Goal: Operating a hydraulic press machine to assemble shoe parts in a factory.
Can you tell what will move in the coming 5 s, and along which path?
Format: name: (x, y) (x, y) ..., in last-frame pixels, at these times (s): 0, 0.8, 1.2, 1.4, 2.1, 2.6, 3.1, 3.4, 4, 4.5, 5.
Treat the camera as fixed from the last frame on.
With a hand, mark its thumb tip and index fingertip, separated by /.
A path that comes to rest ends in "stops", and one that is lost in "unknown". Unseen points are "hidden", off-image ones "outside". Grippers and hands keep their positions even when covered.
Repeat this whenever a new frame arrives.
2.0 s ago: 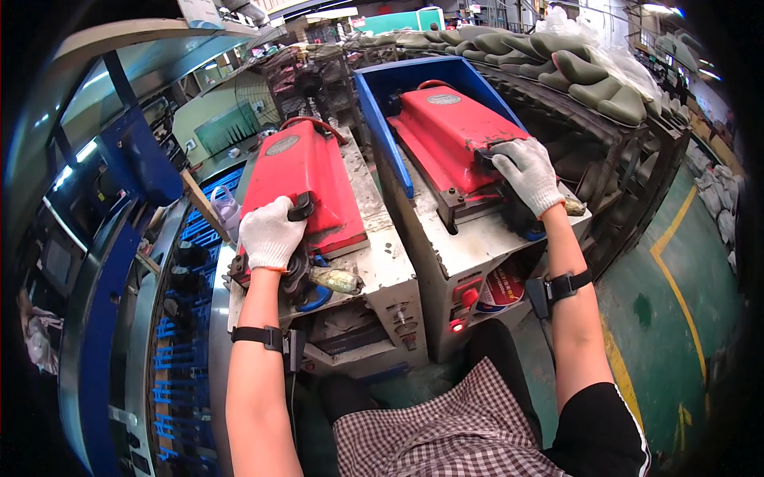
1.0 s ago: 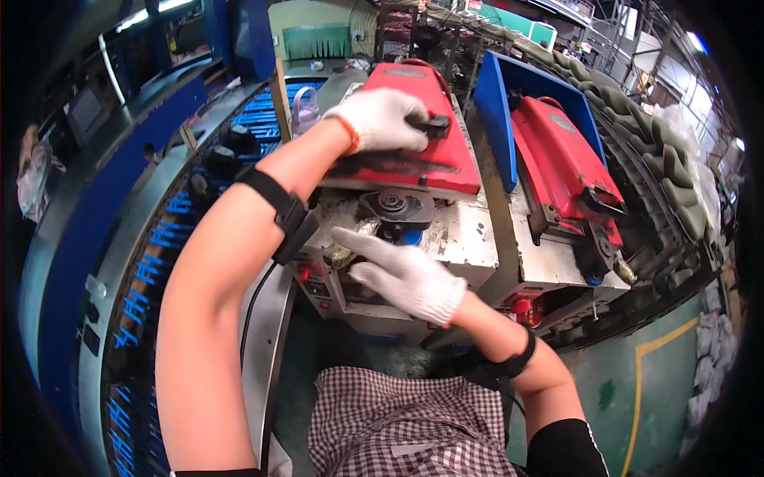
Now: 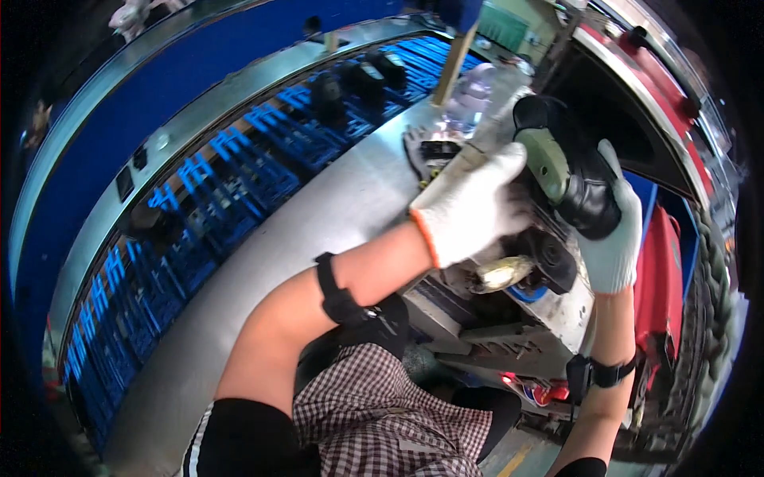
red press lid with black handle: (639, 107) (639, 107) (639, 107) (639, 107) (639, 107) (639, 107) (642, 133) (615, 101) (576, 170) (565, 167) (564, 167)
latch lever with tape-wrapped handle: (504, 272) (504, 272) (504, 272) (504, 272) (504, 272) (504, 272) (504, 272) (504, 272) (490, 269) (509, 286) (564, 309)
black shoe on green last: (567, 167) (283, 113) (306, 118) stops
black shoe on green last: (155, 223) (155, 223) (155, 223) (138, 227) (289, 204) (578, 197) (556, 164) (562, 160) hidden hidden hidden
left hand: (496, 141)/(525, 150) (304, 117)/(262, 124) (206, 158)/(167, 163) (156, 199)/(139, 235) (235, 210)/(284, 198) (566, 176)/(567, 155) (641, 81)/(630, 16) (672, 79)/(680, 60) (623, 220)/(589, 206) (597, 239)/(566, 223) (590, 232)/(561, 214)
right hand: (619, 172)/(590, 136) (663, 253)/(665, 218) (633, 265)/(640, 231) (619, 265)/(619, 236) (515, 208)/(494, 172) (602, 172)/(572, 158) (531, 149)/(561, 145) (545, 173)/(568, 157) (482, 297)/(461, 281) (523, 293)/(489, 255) (593, 346)/(594, 324)

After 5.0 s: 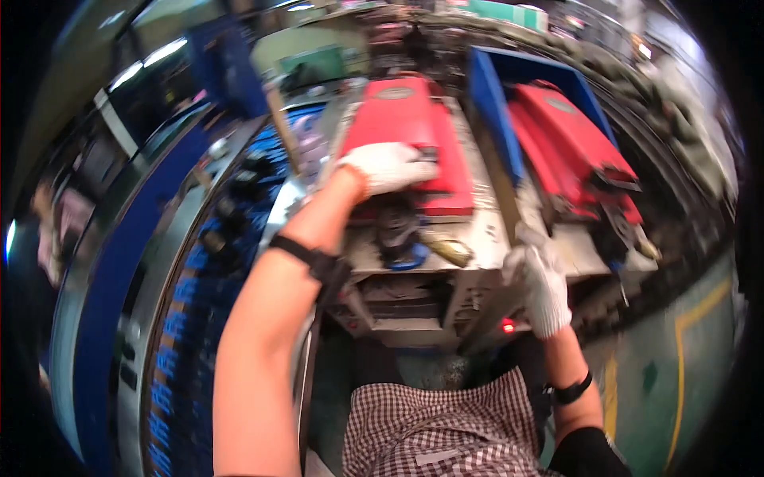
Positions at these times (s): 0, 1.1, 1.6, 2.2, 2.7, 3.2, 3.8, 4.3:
left hand: (438, 172)/(414, 179) (420, 188)/(417, 184) (423, 186)/(415, 177) (422, 184)/(416, 168) (424, 178)/(420, 162) (430, 175)/(423, 158) (425, 172)/(418, 155) (421, 179)/(417, 163)
right hand: (529, 249)/(521, 231) (630, 209)/(630, 213) (632, 208)/(633, 210) (630, 207)/(630, 210) (638, 215)/(639, 210) unknown

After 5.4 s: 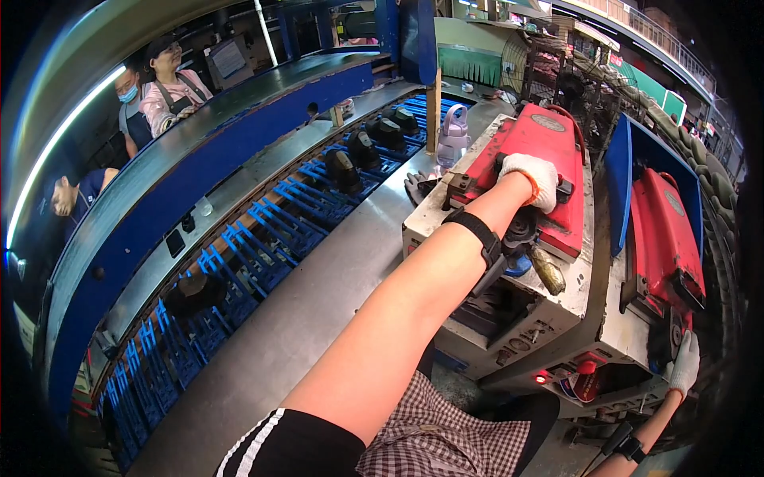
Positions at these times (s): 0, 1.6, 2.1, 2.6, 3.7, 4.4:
red press lid with black handle: (665, 242) (665, 242) (665, 242) (665, 242) (723, 200) (691, 176)
black shoe on green last: hidden hidden hidden hidden (657, 246) (638, 237)
left hand: (543, 204)/(544, 191) (544, 207)/(543, 190) (545, 206)/(543, 188) (555, 214)/(552, 194) (721, 185)/(722, 162) (636, 270)/(618, 236)

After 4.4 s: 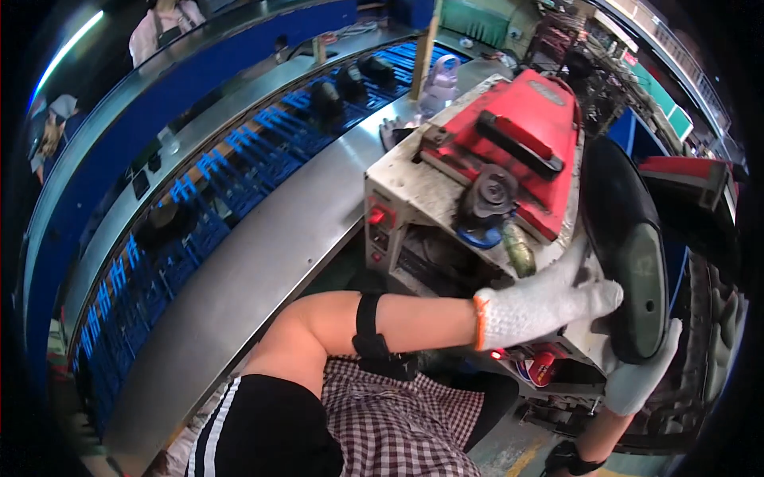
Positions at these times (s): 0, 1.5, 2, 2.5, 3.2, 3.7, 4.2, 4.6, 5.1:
red press lid with black handle: (692, 197) (692, 197) (692, 197) (692, 197) (692, 197) (696, 203) (689, 206) (651, 260) (639, 250)
black shoe on green last: (623, 244) (302, 117) stops
black shoe on green last: (165, 223) (165, 223) (154, 242) (197, 240) (572, 287) (636, 258) (631, 263) hidden hidden
left hand: (615, 284)/(600, 235) (247, 154)/(221, 150) (156, 198)/(144, 245) (181, 238)/(200, 231) (596, 315)/(595, 252) (720, 164)/(726, 143) (714, 163)/(715, 155) (647, 257)/(665, 226) (607, 281)/(631, 253)
right hand: (669, 309)/(642, 278) (524, 247)/(518, 223) (505, 248)/(500, 221) (487, 237)/(495, 217) (633, 358)/(632, 299) (646, 249)/(658, 243) (634, 268)/(645, 254) (591, 372)/(610, 352) (631, 391)/(643, 378)

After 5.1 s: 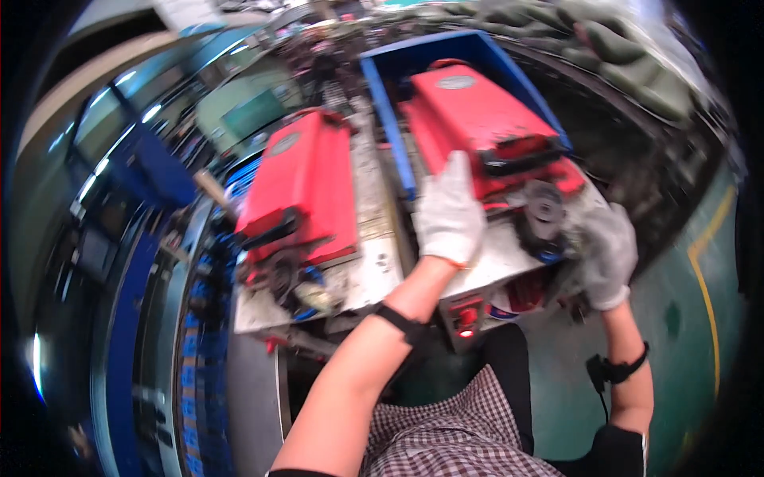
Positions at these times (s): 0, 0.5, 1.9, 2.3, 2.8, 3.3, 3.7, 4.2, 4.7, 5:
latch lever with tape-wrapped handle: (581, 238) hidden (610, 221) stops
left hand: (467, 197)/(457, 155) (454, 192)/(425, 153) (309, 213)/(309, 208) stops
right hand: (597, 240)/(590, 221) (527, 158)/(529, 151) (546, 133)/(548, 128) (545, 134)/(547, 129) stops

